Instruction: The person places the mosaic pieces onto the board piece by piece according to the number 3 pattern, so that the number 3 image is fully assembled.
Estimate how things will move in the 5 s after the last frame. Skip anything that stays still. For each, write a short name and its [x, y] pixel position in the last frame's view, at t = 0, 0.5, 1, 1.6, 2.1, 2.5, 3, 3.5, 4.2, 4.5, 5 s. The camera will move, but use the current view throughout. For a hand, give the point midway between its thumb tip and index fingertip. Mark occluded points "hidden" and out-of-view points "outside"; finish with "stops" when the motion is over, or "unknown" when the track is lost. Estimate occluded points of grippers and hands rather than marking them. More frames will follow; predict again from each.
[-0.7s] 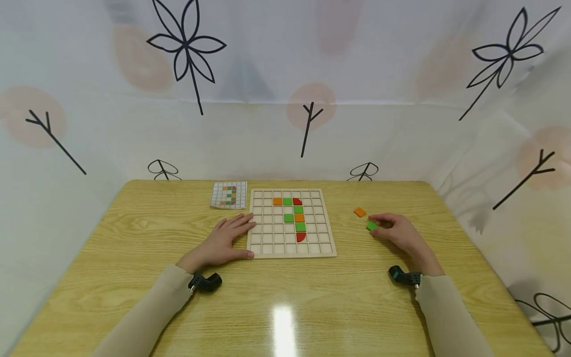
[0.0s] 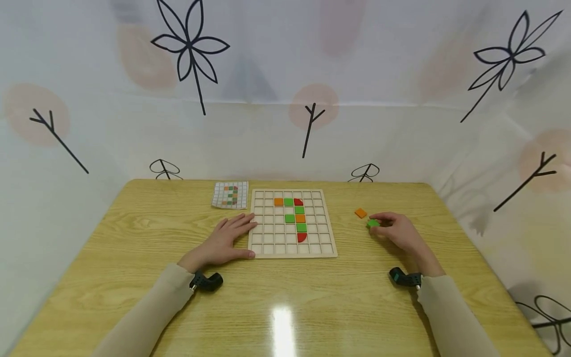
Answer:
green square mosaic tile: [373, 223] [360, 224] [335, 227] [307, 233] [294, 237] stops
right hand: [378, 224] [366, 225] [341, 230] [312, 236] [300, 239] [299, 240] [298, 240] [297, 240] [297, 240] [299, 238] [311, 228]

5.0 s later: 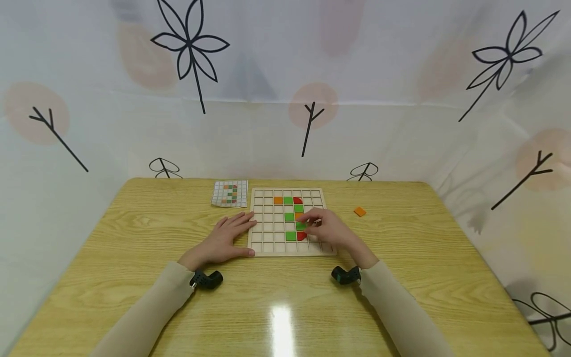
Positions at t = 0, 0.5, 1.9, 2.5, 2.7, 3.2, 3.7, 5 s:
orange square mosaic tile: [360, 211] [360, 211] [360, 211] [360, 212] [359, 211] [359, 212] [359, 212] [324, 225]
right hand: [310, 227] [333, 219] [374, 211] [371, 211] [370, 212] [365, 213] [367, 213] [329, 227]

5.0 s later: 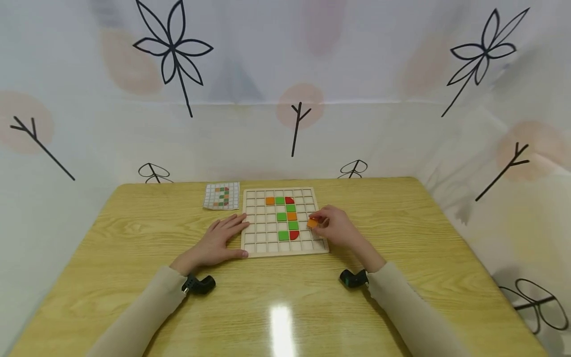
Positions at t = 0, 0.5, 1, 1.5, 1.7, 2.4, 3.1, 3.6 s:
orange square mosaic tile: [313, 223] [289, 231] [275, 236] stops
right hand: [320, 225] [295, 233] [283, 238] stops

